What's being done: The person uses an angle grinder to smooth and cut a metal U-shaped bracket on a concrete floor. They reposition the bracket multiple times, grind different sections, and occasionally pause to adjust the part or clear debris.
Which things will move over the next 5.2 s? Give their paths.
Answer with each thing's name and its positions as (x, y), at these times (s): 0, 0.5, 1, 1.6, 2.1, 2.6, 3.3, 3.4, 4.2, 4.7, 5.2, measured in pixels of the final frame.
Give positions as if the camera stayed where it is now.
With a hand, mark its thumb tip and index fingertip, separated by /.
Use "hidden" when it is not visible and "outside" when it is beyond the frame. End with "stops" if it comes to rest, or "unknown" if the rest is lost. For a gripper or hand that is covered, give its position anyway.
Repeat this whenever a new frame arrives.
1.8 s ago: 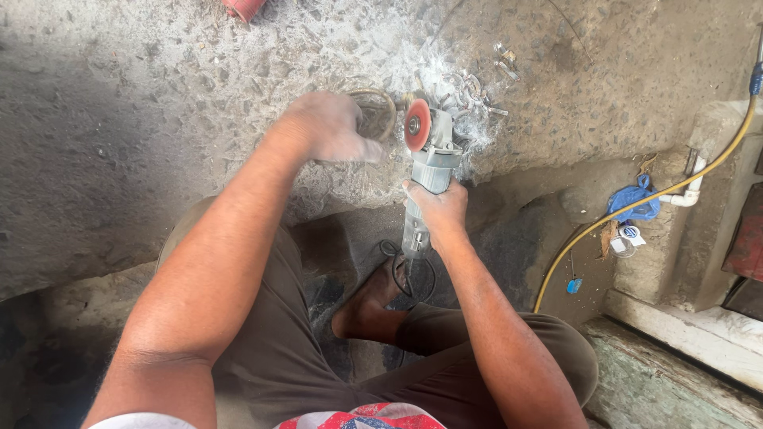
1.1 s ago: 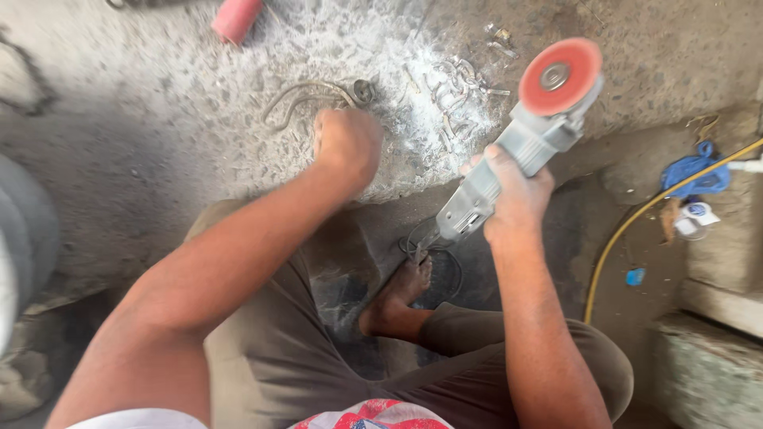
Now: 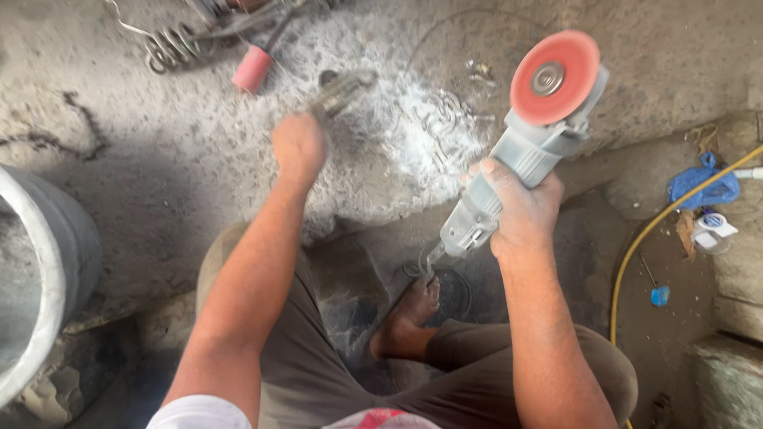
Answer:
grey angle grinder with red disc: (522, 153) (491, 170) (468, 179) (475, 180) (453, 186) (452, 190) (498, 166) (501, 165) (502, 166) (499, 167) (494, 166)
U-shaped bent metal tube bracket: (337, 95) (359, 132) (357, 130) (362, 132) (351, 132) (375, 120) (337, 145) stops
left hand: (317, 116)/(313, 123) (364, 146)/(326, 90) (354, 132)/(347, 106) (361, 151)/(360, 123) (330, 152)/(329, 101) (367, 141)/(357, 146) (435, 234)/(467, 179) (430, 246)/(470, 193) (433, 237)/(478, 192) stops
right hand: (486, 164)/(494, 157) (463, 174)/(471, 165) (441, 187)/(449, 177) (449, 186)/(457, 178) (430, 195)/(436, 186) (432, 197)/(439, 189) (480, 160)/(485, 159) (484, 161)/(489, 161) (488, 159)/(490, 163) (485, 160)/(487, 162) (482, 160)/(483, 162)

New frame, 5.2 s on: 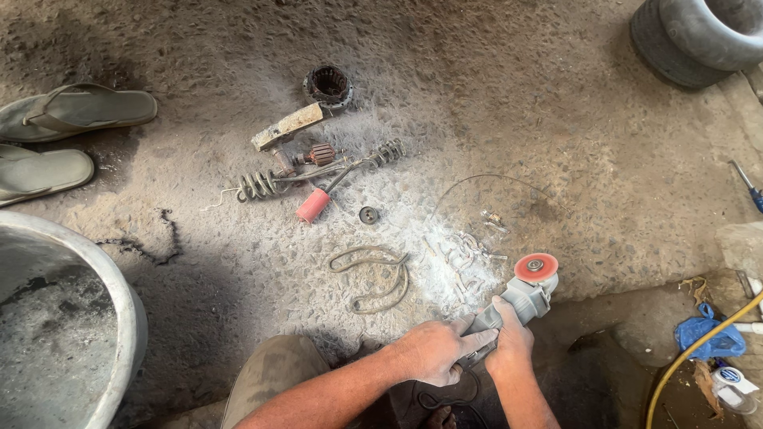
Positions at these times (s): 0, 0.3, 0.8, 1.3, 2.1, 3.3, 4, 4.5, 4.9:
grey angle grinder with red disc: (510, 307) (509, 306) (512, 308) (511, 304) (504, 301) (505, 299) (489, 270) (491, 303) (474, 298)
left hand: (452, 374)/(494, 332) (452, 373)/(491, 329) (453, 367)/(462, 331) (449, 365)/(465, 343) (447, 363)/(464, 347) (449, 365)/(465, 345) (437, 342)/(454, 315) (444, 376)/(457, 364) (396, 310)/(395, 290)
right hand: (498, 300)/(498, 301) (496, 301)/(496, 302) (501, 295)/(504, 296) (502, 300)/(500, 298) (494, 293)/(487, 293) (496, 289)/(489, 288) (482, 263)/(479, 256) (482, 299)/(477, 298) (452, 302)/(458, 298)

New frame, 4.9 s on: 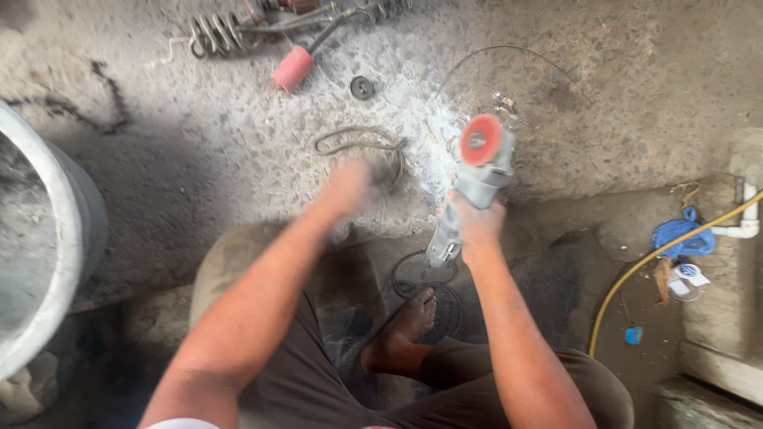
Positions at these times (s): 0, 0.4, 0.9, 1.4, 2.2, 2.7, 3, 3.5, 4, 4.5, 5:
grey angle grinder with red disc: (475, 191) (448, 204) (453, 208) (442, 221) (438, 220) (434, 223) (441, 217) (434, 212) (434, 215) (442, 217) (451, 207)
U-shaped bent metal tube bracket: (365, 154) (369, 157) (386, 175) (373, 166) (372, 164) (371, 166) (374, 167) (372, 166) (373, 168) (372, 159) (374, 152)
left hand: (389, 201)/(388, 179) (360, 200)/(346, 127) (379, 205)/(364, 151) (351, 176)/(357, 138) (350, 179)/(359, 135) (352, 172)/(360, 141) (350, 182)/(358, 143) (351, 182)/(357, 144) (352, 181)/(358, 147) (350, 178)/(353, 138) (353, 173)/(356, 129)
right hand: (450, 194)/(457, 190) (428, 212)/(433, 209) (435, 213)/(442, 207) (426, 233)/(431, 226) (423, 235)/(432, 225) (420, 237)/(430, 228) (425, 228)/(430, 222) (418, 223)/(423, 219) (418, 228)/(425, 221) (426, 226)/(431, 221) (436, 217)/(442, 209)

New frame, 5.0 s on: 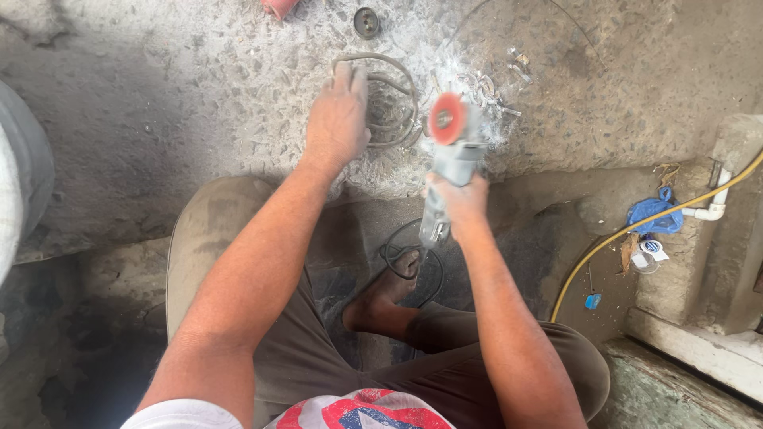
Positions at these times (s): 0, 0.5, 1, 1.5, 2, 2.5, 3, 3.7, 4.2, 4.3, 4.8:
grey angle grinder with red disc: (449, 169) (429, 175) (425, 176) (439, 168) (429, 166) (430, 159) (429, 163) (440, 159) (519, 144) (564, 154) (589, 154)
U-shaped bent metal tube bracket: (377, 100) (382, 99) (385, 98) (393, 102) (394, 99) (392, 99) (399, 104) (369, 92) (364, 80) (364, 80) (380, 102)
left hand: (347, 122)/(355, 70) (360, 115)/(370, 78) (362, 113)/(375, 77) (364, 113)/(374, 82) (366, 115)/(375, 79) (368, 116)/(378, 83) (371, 117)/(383, 84) (355, 128)/(351, 83) (365, 106)/(347, 79) (367, 93)/(341, 74) (474, 257)/(517, 194)
right hand: (433, 179)/(440, 170) (411, 187)/(417, 180) (406, 189)/(413, 185) (420, 174)/(424, 169) (410, 174)/(415, 169) (410, 166)/(416, 162) (409, 170)/(415, 165) (422, 161)/(425, 157) (495, 149)/(498, 143) (542, 158)/(537, 150) (571, 141)/(558, 137)

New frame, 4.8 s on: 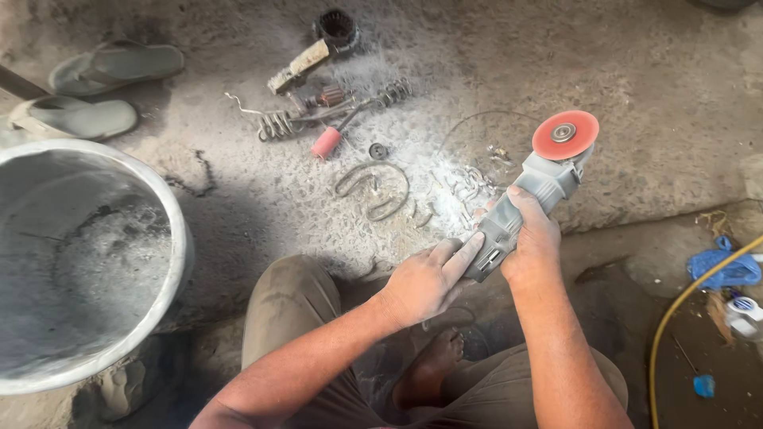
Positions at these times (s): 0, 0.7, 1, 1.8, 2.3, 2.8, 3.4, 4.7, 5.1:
grey angle grinder with red disc: (528, 197) (571, 189) (577, 189) (584, 184) (580, 183) (597, 190) (580, 188) stops
left hand: (468, 289)/(479, 231) (384, 191)/(360, 168) (358, 177)/(337, 176) (441, 146)/(434, 134) (414, 194)/(408, 187) (362, 201)/(358, 200) (371, 191)/(370, 186) (431, 217)/(425, 218) (398, 225)/(392, 221)
right hand: (516, 192)/(513, 193) (558, 182)/(549, 184) (563, 182)/(552, 184) (570, 179)/(558, 180) (569, 178)/(556, 178) (582, 192)/(569, 193) (565, 183)/(560, 181) (562, 177)/(553, 178) (568, 178)/(559, 178)

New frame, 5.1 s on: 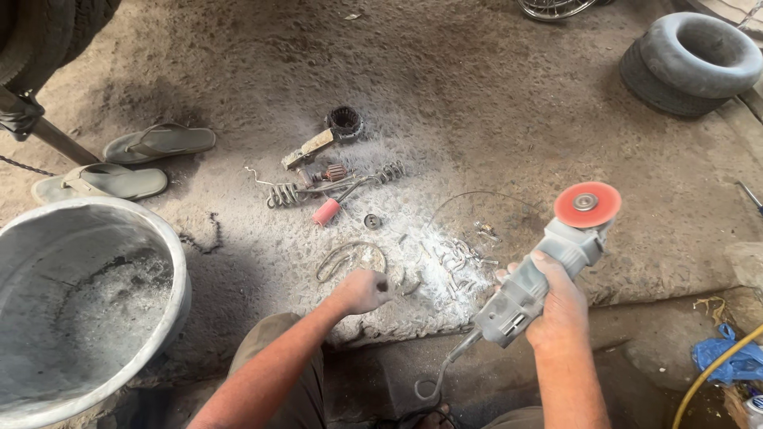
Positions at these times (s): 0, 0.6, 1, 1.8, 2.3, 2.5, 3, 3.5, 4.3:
short curved metal tube piece: (412, 287) hidden hidden (424, 264) hidden hidden hidden hidden hidden
left hand: (389, 296)/(384, 293) (389, 331)/(385, 323) (400, 297)/(406, 280) (413, 272)/(410, 257) (456, 291)/(460, 280) (442, 294)/(447, 285) (432, 309)/(434, 301) (438, 321)/(438, 311) (404, 308)/(400, 301)

